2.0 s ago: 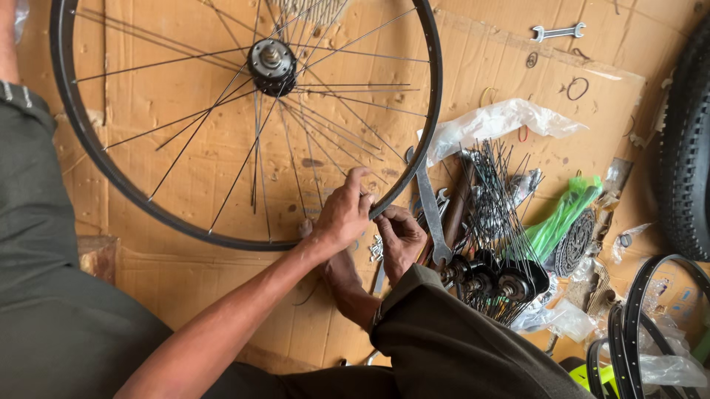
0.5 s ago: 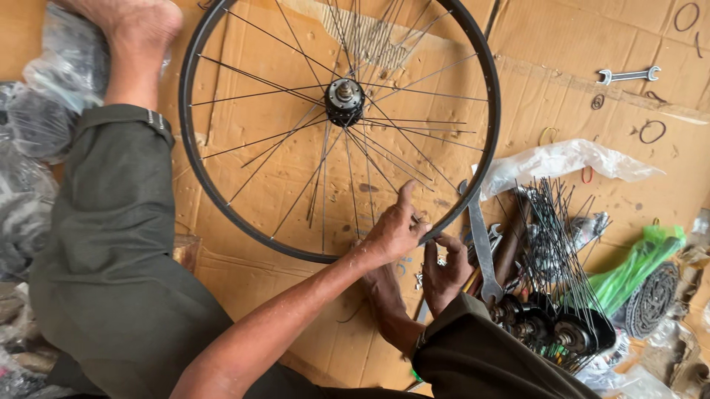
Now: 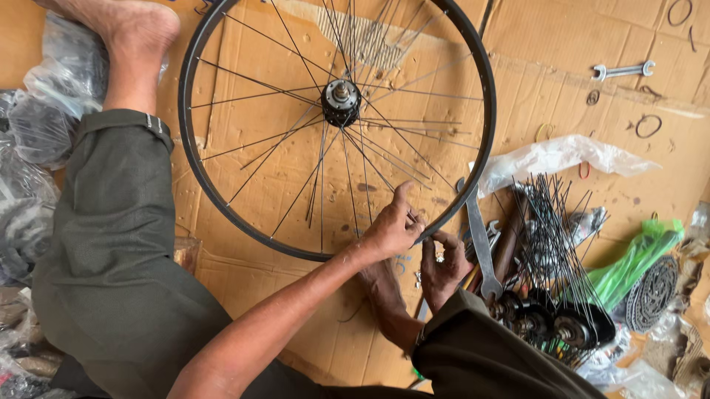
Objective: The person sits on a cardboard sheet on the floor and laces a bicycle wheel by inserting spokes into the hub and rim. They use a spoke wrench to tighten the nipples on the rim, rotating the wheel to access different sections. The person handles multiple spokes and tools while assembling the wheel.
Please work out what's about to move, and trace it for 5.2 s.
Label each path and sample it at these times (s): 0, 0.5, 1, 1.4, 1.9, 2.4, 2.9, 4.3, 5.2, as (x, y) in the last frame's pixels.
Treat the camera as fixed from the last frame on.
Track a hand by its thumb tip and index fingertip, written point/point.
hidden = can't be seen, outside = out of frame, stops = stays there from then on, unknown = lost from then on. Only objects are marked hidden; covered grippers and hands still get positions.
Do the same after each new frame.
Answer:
black spoked bicycle wheel: (341, 103) (338, 96) (339, 100) (335, 96) (321, 104) (332, 116) (250, 64) (288, 49) (343, 118)
left hand: (422, 223)/(411, 182) (420, 218)/(411, 179) (473, 208)/(445, 165) (348, 210)/(354, 184) (363, 121)/(366, 96) (480, 149)/(422, 185) (328, 52)/(377, 69) (326, 2)/(336, 93) (281, 74)/(294, 79)
right hand: (427, 240)/(437, 234) (435, 244)/(441, 238) (402, 250)/(401, 240) (405, 266)/(391, 238) (372, 302)/(352, 286) (385, 192)/(383, 174) (372, 133)/(374, 119) (325, 118)/(345, 76) (411, 117)/(422, 86)

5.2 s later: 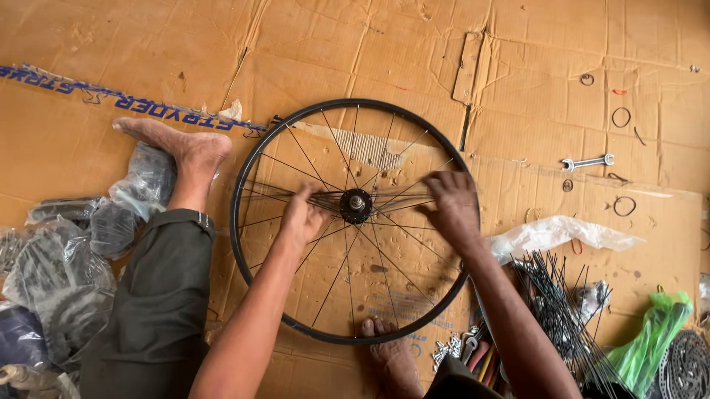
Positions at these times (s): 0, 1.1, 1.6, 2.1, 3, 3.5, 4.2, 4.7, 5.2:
left hand: (306, 181)/(316, 185) (352, 289)/(351, 280) (347, 321)/(338, 315) (414, 325)/(412, 319) (419, 313)/(416, 311) stops
right hand: (411, 210)/(417, 186) (366, 275)/(363, 280) (436, 329)/(433, 329) (472, 308)/(471, 302) (432, 333)/(434, 331) (427, 336)/(436, 328) (428, 332)/(438, 325) (424, 334)/(440, 322) (424, 334)/(437, 329)

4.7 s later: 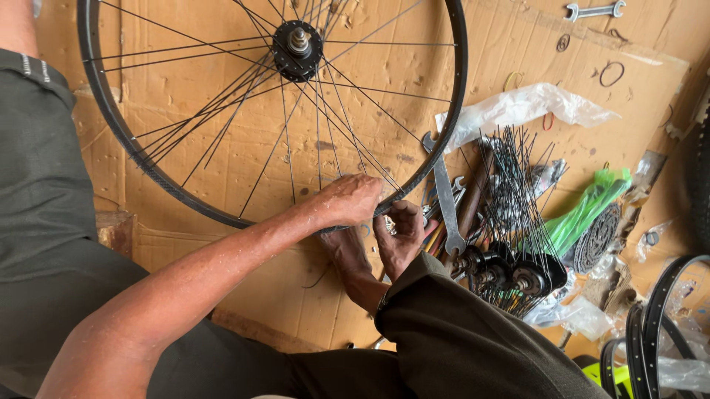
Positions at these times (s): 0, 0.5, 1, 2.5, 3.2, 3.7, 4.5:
black spoked bicycle wheel: (290, 54) (290, 53) (285, 52) (274, 66) stops
left hand: (375, 198)/(368, 196) (373, 197)/(366, 197) (373, 197)/(365, 197) (336, 222)/(335, 214) (365, 202)/(364, 200) (375, 201)/(366, 196) (376, 204)/(365, 202)

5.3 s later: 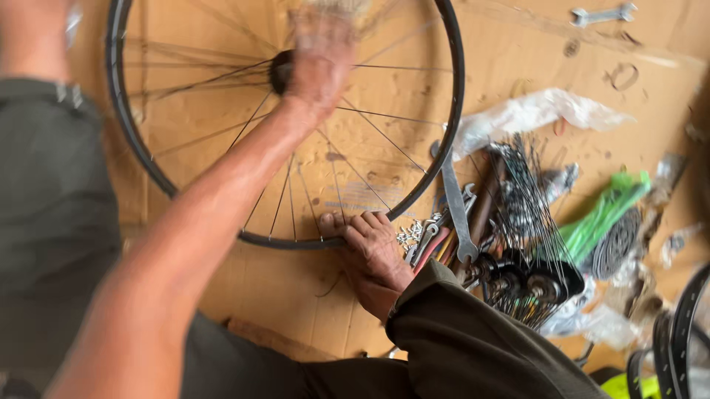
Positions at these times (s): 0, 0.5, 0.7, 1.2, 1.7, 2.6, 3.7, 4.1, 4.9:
left hand: (338, 52)/(341, 10) (353, 103)/(378, 71) (365, 169)/(362, 156) (373, 211)/(371, 200) (385, 213)/(373, 211) (385, 210)/(373, 209) (345, 218)/(352, 195) (378, 203)/(374, 203) (387, 206)/(380, 202)
right hand: (339, 241)/(339, 231) (400, 230)/(401, 225) (401, 232)/(401, 227) (379, 232)/(382, 229) (382, 231)/(391, 227) (384, 227)/(394, 224) (385, 222)/(391, 222) (386, 224)/(396, 219) (388, 227)/(397, 220)

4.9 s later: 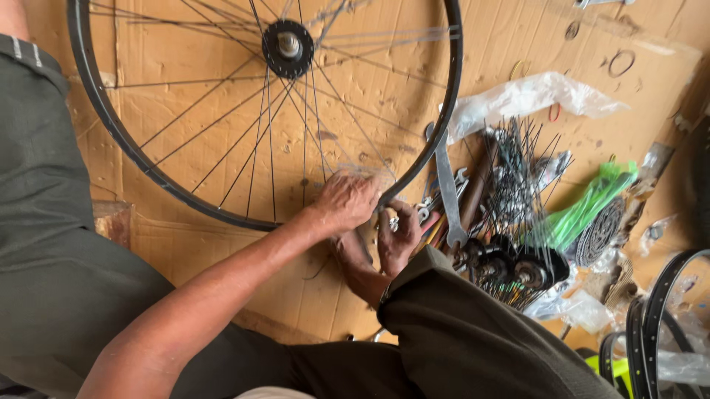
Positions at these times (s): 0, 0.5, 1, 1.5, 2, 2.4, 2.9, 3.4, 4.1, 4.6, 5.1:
left hand: (379, 193)/(372, 189) (380, 193)/(369, 192) (370, 177)/(367, 172) (327, 11)/outside (327, 88)/(352, 54) (356, 171)/(347, 156) (344, 223)/(352, 199) (383, 200)/(373, 195) (375, 200)/(372, 195) (378, 198)/(368, 196) (368, 205)/(359, 201)
right hand: (380, 215)/(389, 208) (388, 216)/(401, 203) (378, 208)/(395, 175) (319, 234)/(309, 204) (386, 230)/(385, 216) (386, 230)/(388, 227) (366, 240)/(367, 229) (374, 223)/(383, 221) (383, 215)/(396, 214) (380, 216)/(389, 211) (378, 230)/(382, 225)

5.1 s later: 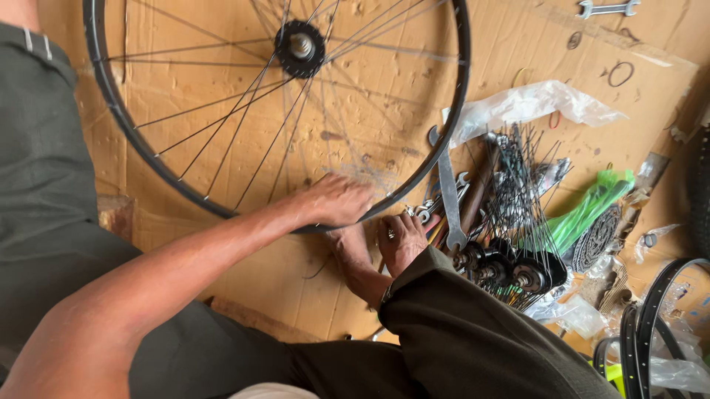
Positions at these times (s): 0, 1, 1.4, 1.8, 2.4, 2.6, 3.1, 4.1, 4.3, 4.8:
left hand: (371, 200)/(362, 196) (371, 200)/(369, 196) (372, 198)/(369, 195) (381, 198)/(376, 195) (389, 196)/(375, 195) (389, 196)/(376, 194) (374, 182)/(368, 178) (355, 133)/(370, 105) (351, 154)/(350, 134) (362, 162)/(355, 156)
right hand: (381, 225)/(384, 221) (379, 215)/(392, 212) (382, 213)/(391, 210) (384, 209)/(400, 208) (390, 219)/(404, 204) (398, 216)/(419, 203) (379, 215)/(400, 174) (387, 222)/(388, 218) (386, 219)/(387, 214) (366, 223)/(371, 221)

